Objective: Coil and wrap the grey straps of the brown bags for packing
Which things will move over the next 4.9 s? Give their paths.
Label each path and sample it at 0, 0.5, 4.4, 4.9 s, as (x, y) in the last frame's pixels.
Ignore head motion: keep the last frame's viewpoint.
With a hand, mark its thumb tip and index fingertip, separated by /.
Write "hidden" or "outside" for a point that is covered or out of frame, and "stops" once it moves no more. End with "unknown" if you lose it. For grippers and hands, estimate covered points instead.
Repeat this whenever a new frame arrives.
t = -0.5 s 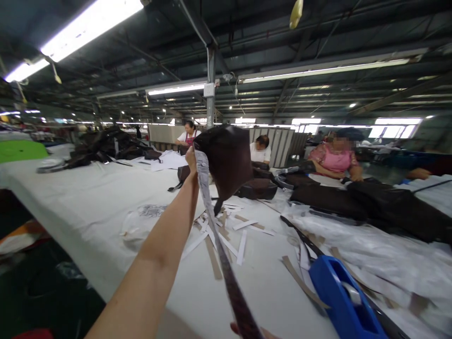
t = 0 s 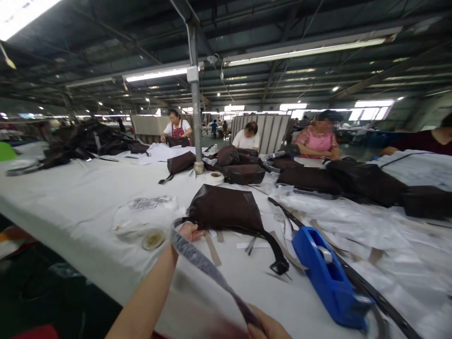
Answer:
left hand: (200, 219)/(201, 221) (179, 254)/(186, 243) (143, 230)/(142, 233) (133, 228)/(129, 236)

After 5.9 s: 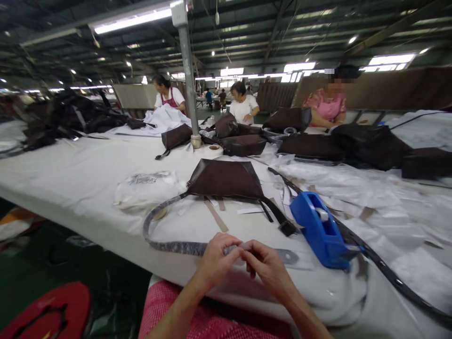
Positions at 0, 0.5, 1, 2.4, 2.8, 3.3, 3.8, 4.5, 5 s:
brown bag with long grey strap: (226, 180) (226, 180) (226, 180) (229, 177) (235, 173) (236, 173) (237, 173) (236, 175) (234, 175)
small clear plastic pouch: (237, 252) (243, 257) (247, 262) (239, 218) (246, 206) (246, 204) (246, 206) (249, 205) (252, 207)
left hand: (243, 250)/(245, 250) (139, 206)/(142, 218) (153, 210)/(146, 218) (246, 214)/(247, 213) (250, 205)/(249, 210) (249, 202)/(246, 207) (251, 202)/(248, 207) (251, 200)/(248, 206) (259, 201)/(250, 205)

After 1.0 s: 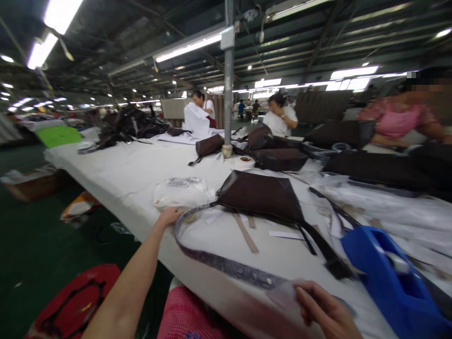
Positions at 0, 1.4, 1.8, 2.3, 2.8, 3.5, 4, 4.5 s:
brown bag with long grey strap: (260, 196) (264, 192) (272, 189) stops
small clear plastic pouch: (284, 297) (274, 240) (282, 227) (282, 226) (283, 228) (286, 227) (290, 231) (288, 234)
left hand: (184, 212)/(178, 219) (283, 238)/(283, 236) (288, 228)/(287, 234) (287, 224)/(282, 229) (289, 224)/(284, 229) (289, 222)/(284, 228) (299, 225)/(288, 227) (295, 218)/(285, 223)
right hand: (300, 290)/(292, 293) (291, 220)/(297, 226) (295, 217)/(299, 218) (296, 214)/(295, 214) (296, 215)/(292, 216) (296, 212)/(293, 220) (294, 216)/(296, 216) (312, 211)/(305, 214)

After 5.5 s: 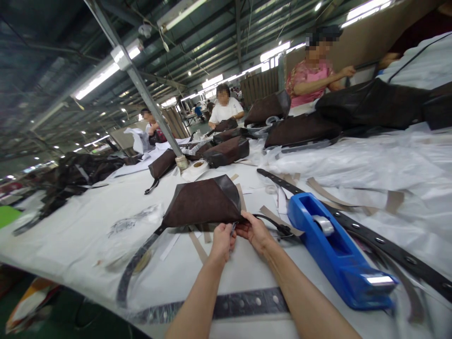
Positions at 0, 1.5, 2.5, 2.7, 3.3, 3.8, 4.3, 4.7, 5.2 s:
brown bag with long grey strap: (202, 202) (201, 203) (202, 202) (202, 202) (203, 203) (201, 204) (194, 205) stops
piece of clear tape: hidden hidden hidden hidden hidden hidden (317, 221) (345, 243) (388, 311)
left hand: (233, 220)/(230, 228) (235, 226)/(232, 234) (234, 224)/(232, 235) (235, 225)/(234, 235) (236, 229)/(232, 231) (234, 232)/(234, 241) stops
right hand: (240, 213)/(239, 215) (235, 224)/(241, 215) (235, 227)/(236, 220) (235, 227)/(238, 218) (236, 229)/(238, 222) (235, 229)/(239, 223) (320, 224)/(316, 225) (343, 242)/(347, 257) (391, 295)/(406, 311)

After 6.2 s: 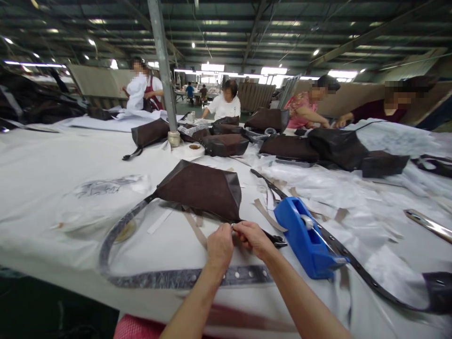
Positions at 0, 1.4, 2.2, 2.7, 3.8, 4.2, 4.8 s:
left hand: (228, 231)/(230, 234) (231, 230)/(230, 225) (231, 226)/(224, 222) (230, 225)/(227, 231) (272, 271)/(277, 261) (281, 265)/(276, 250) (263, 264)/(265, 244)
right hand: (233, 227)/(237, 232) (230, 228)/(234, 228) (234, 225)/(233, 227) (230, 225)/(231, 230) (282, 262)/(272, 248) (285, 260)/(277, 242) (272, 252)/(272, 239)

